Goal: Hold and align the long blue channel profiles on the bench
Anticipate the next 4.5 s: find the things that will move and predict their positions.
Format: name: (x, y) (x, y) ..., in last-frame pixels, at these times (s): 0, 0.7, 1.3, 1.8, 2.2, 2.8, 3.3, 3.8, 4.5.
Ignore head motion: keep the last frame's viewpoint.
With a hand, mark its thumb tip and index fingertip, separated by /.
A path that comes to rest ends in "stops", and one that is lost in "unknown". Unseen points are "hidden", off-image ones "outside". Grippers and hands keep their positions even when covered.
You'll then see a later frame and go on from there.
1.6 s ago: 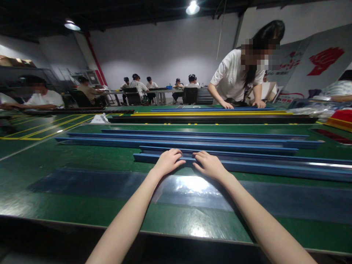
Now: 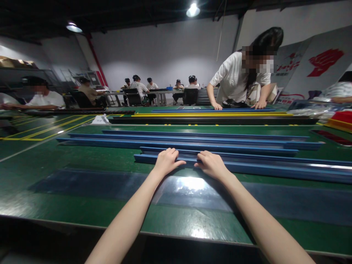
left hand: (186, 162)/(176, 160) (184, 164)/(178, 161) (172, 163)/(167, 160) (179, 165)/(174, 162) (171, 165)/(166, 161) (171, 165)/(161, 161) (163, 167)/(161, 162) (162, 166)/(158, 158) (160, 164)/(155, 160)
right hand: (196, 164)/(199, 163) (205, 165)/(208, 164) (194, 164)/(197, 164) (201, 164)/(205, 165) stops

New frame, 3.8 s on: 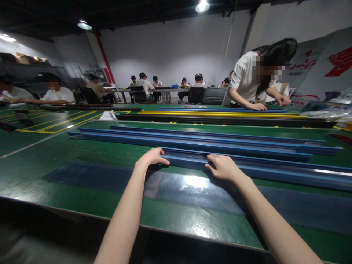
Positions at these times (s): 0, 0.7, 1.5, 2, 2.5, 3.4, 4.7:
long blue channel profile: (272, 169) (272, 169) (290, 172) (299, 172) (301, 173) (267, 167) (234, 163)
left hand: (168, 164)/(164, 155) (166, 161)/(161, 157) (199, 157)/(195, 158) (223, 155)/(222, 156) (229, 158)/(224, 157) (203, 152)/(200, 154) (200, 145)/(196, 148)
right hand: (207, 165)/(210, 166) (207, 165)/(210, 166) (208, 165)/(211, 167) (235, 154)/(234, 159) (235, 158)/(234, 157) (237, 151)/(237, 159) (220, 164)/(221, 153)

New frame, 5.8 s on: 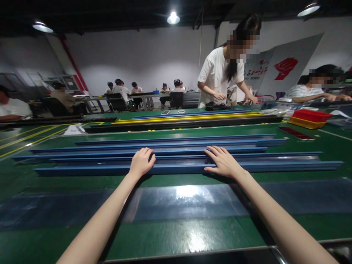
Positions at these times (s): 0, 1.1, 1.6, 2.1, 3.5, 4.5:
long blue channel profile: (187, 164) (184, 148) (185, 141) (188, 143) (158, 149) (158, 149)
long blue channel profile: (180, 142) (180, 142) (180, 142) (180, 142) (188, 140) (185, 141)
left hand: (154, 155)/(155, 154) (153, 145)/(153, 147) (154, 141)/(154, 143) (157, 140)/(155, 144) (169, 139)/(170, 132) (165, 144)/(168, 129)
right hand: (204, 169)/(203, 152) (197, 148)/(199, 146) (196, 142)/(197, 141) (199, 142)/(198, 141) (196, 136)/(197, 130) (209, 140)/(209, 128)

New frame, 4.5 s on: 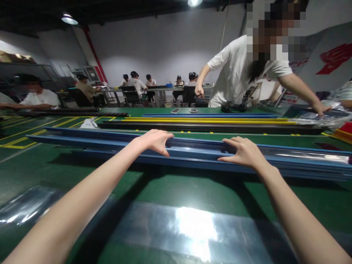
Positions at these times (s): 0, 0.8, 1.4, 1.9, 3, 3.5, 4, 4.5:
long blue channel profile: (193, 150) (173, 177) (163, 174) (169, 175) (158, 173) (145, 171) (138, 170) (126, 169)
left hand: (169, 157)/(174, 138) (154, 192)/(164, 167) (153, 190)/(161, 166) (172, 193)/(174, 167) (205, 196)/(196, 173) (187, 189)/(182, 169) (196, 180)/(191, 172) (203, 174)/(199, 174)
right hand: (220, 158)/(222, 141) (207, 200)/(211, 176) (202, 198)/(207, 176) (203, 196)/(206, 175) (220, 192)/(223, 175) (234, 192)/(237, 176) (226, 190)/(230, 175) (202, 185)/(209, 173)

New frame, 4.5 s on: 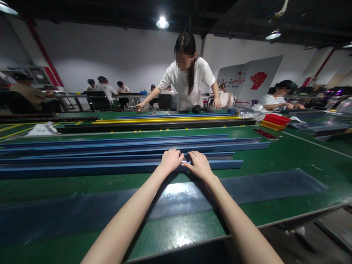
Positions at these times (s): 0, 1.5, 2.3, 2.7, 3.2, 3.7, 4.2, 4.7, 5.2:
long blue channel profile: (105, 166) (92, 165) (91, 166) (97, 167) (97, 166) (95, 166) stops
right hand: (182, 164)/(187, 154) (194, 162)/(196, 153) (205, 160)/(204, 155) (221, 157)/(217, 156) (212, 161)/(213, 163) (212, 161)/(213, 163) (218, 157)/(216, 159) (204, 158)/(205, 165) (205, 159)/(205, 166)

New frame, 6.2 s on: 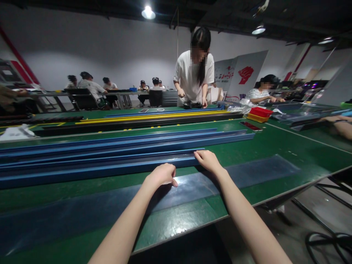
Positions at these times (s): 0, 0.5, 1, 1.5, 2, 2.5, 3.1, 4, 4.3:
long blue channel profile: (84, 168) (83, 168) (83, 168) (80, 168) (79, 168) (79, 168) (74, 168) stops
clear plastic film strip: (150, 195) (150, 195) (125, 185) (89, 167) (86, 169) (83, 169) (77, 171) (73, 168) (73, 168)
left hand: (175, 186)/(173, 179) (176, 179)/(173, 178) (177, 162)/(176, 164) (168, 155)/(168, 154) (173, 156)/(173, 154) (176, 159)/(175, 154) (176, 159)/(175, 152) (174, 158)/(173, 151) (171, 157)/(172, 151)
right hand: (195, 153)/(196, 159) (195, 153)/(196, 159) (195, 149)/(194, 152) (181, 160)/(180, 150) (190, 152)/(190, 148) (196, 152)/(197, 147) (185, 155)/(184, 148) (194, 151)/(193, 145) (188, 155)/(187, 150)

